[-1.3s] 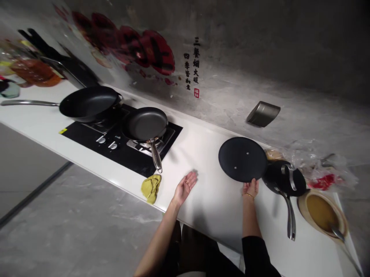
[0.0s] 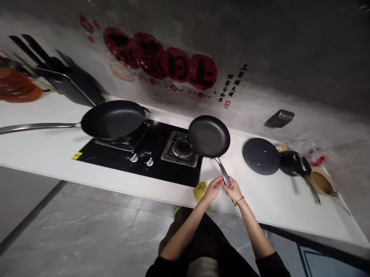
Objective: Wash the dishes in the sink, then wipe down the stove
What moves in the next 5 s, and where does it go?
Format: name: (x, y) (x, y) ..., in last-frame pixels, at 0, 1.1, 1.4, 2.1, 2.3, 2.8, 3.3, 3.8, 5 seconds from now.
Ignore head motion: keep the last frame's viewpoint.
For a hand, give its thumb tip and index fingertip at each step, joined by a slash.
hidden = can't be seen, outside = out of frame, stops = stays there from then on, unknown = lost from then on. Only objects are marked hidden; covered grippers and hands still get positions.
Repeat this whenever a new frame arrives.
small black frying pan: (209, 137) (230, 145) stops
square burner grate: (182, 148) (182, 148) (184, 149) (185, 149) (200, 161) (230, 184) stops
yellow cloth: (201, 192) (201, 192) (201, 192) (201, 192) (201, 192) (201, 192) (201, 190) (202, 174) (204, 138)
left hand: (225, 182)/(228, 178) (192, 185)/(191, 180) (167, 151)/(167, 145) (171, 139)/(172, 140) (187, 145)/(187, 146) (220, 172)/(219, 172) (189, 153)/(181, 140) (187, 153)/(181, 140) (178, 165)/(170, 156)
right hand: (221, 184)/(224, 184) (238, 169)/(240, 165) (200, 156)/(200, 151) (201, 154)/(202, 155) (215, 167)/(216, 168) (246, 195)/(246, 197) (198, 199)/(196, 188) (203, 170)/(206, 166) (203, 139)/(202, 136)

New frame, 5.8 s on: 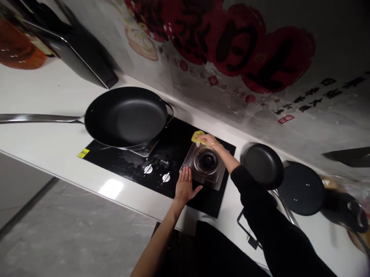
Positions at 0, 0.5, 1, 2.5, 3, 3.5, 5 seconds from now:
yellow cloth: (199, 138) (225, 153) hidden (194, 177) (195, 175) (196, 141) (198, 143)
left hand: (201, 185)/(190, 169) (201, 186)/(191, 169) (200, 185)/(190, 169) (186, 186)/(189, 168) (183, 207)/(187, 188) (166, 193)/(171, 177) (161, 182)/(172, 171)
right hand: (201, 140)/(197, 139) (227, 153)/(222, 153) unknown

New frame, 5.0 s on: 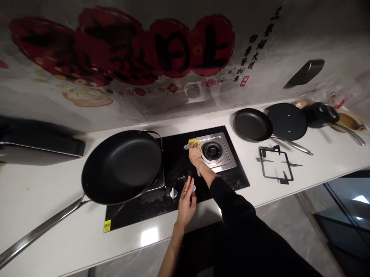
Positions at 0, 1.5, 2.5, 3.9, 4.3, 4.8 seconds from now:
yellow cloth: (195, 144) (209, 150) (202, 169) (235, 160) (236, 160) (236, 164)
small black burner cap: (212, 151) (212, 151) (212, 151) (213, 150) (212, 149) (205, 176)
left hand: (192, 193)/(194, 179) (197, 190)/(196, 176) (203, 189)/(203, 174) (215, 153)/(214, 149) (214, 151)/(212, 147) (210, 173)/(204, 169)
right hand: (193, 150)/(192, 143) (206, 158)/(203, 149) (205, 173)/(199, 170) (234, 166)/(226, 157) (231, 166)/(225, 159) (220, 149)/(217, 148)

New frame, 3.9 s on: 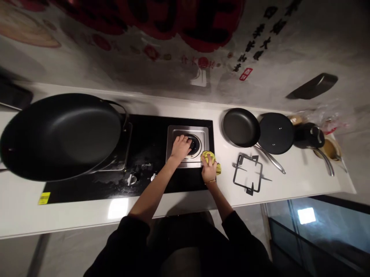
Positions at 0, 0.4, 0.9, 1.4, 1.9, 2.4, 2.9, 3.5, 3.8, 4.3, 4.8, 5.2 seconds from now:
small black burner cap: (191, 144) (190, 143) (170, 170) (173, 171) (172, 172) (168, 172) (169, 172) stops
left hand: (191, 148)/(192, 143) (190, 145)/(190, 140) (177, 168)/(173, 162) (176, 173)/(173, 166) (176, 173)/(173, 166) (172, 175)/(168, 167) (173, 174)/(169, 166) (176, 174)/(173, 166) (177, 176)/(174, 168) (177, 175)/(173, 167) stops
right hand: (208, 166)/(203, 155) (205, 165)/(201, 156) (198, 145)/(195, 142) (193, 140)/(191, 141) (190, 141)/(188, 142) (191, 142)/(190, 140) (192, 142)/(190, 141) (194, 142)/(193, 141) (191, 143)/(187, 142) (192, 144)/(189, 143) (193, 150)/(193, 149) (196, 182)/(198, 185)

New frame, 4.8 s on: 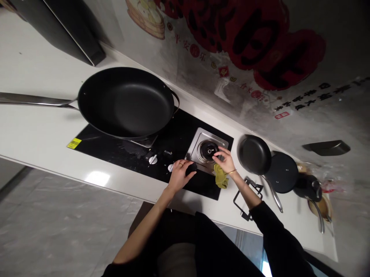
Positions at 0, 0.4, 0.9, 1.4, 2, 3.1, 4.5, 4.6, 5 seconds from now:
yellow cloth: (220, 175) (220, 175) (221, 169) (212, 156) (218, 160) (216, 162) (224, 180) stops
small black burner cap: (191, 168) (191, 168) (194, 172) (194, 160) (206, 146) (193, 146) (210, 150) stops
left hand: (195, 171)/(194, 163) (193, 170)/(193, 162) (197, 174)/(196, 166) (198, 164)/(197, 157) (207, 149)/(208, 143) (196, 148)/(195, 141) (207, 152)/(213, 151) stops
right hand: (214, 157)/(213, 156) (204, 186)/(205, 189) (224, 170)/(220, 164) (217, 162)/(212, 157) (211, 163)/(207, 156) (221, 157)/(215, 158) (221, 172)/(221, 167) stops

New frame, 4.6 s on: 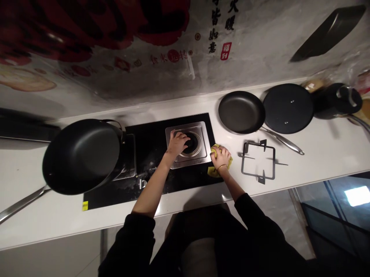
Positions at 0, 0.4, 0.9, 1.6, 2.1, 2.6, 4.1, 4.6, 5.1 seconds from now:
yellow cloth: (220, 159) (219, 160) (219, 161) (219, 160) (220, 160) (220, 160) (158, 144) (165, 172) (184, 164)
left hand: (186, 145)/(191, 141) (186, 145)/(193, 143) (185, 142)/(191, 142) (191, 144)/(187, 141) (191, 145)/(188, 139) (194, 151)/(189, 143) (158, 197)/(154, 186) (150, 196)/(145, 187) (157, 193)/(157, 184)
right hand: (213, 153)/(213, 148) (213, 153)/(213, 148) (213, 153)/(213, 148) (213, 153)/(213, 148) (213, 153)/(213, 147) (214, 152)/(214, 147) (163, 146)/(159, 139) (171, 172)/(167, 170) (189, 172)/(179, 163)

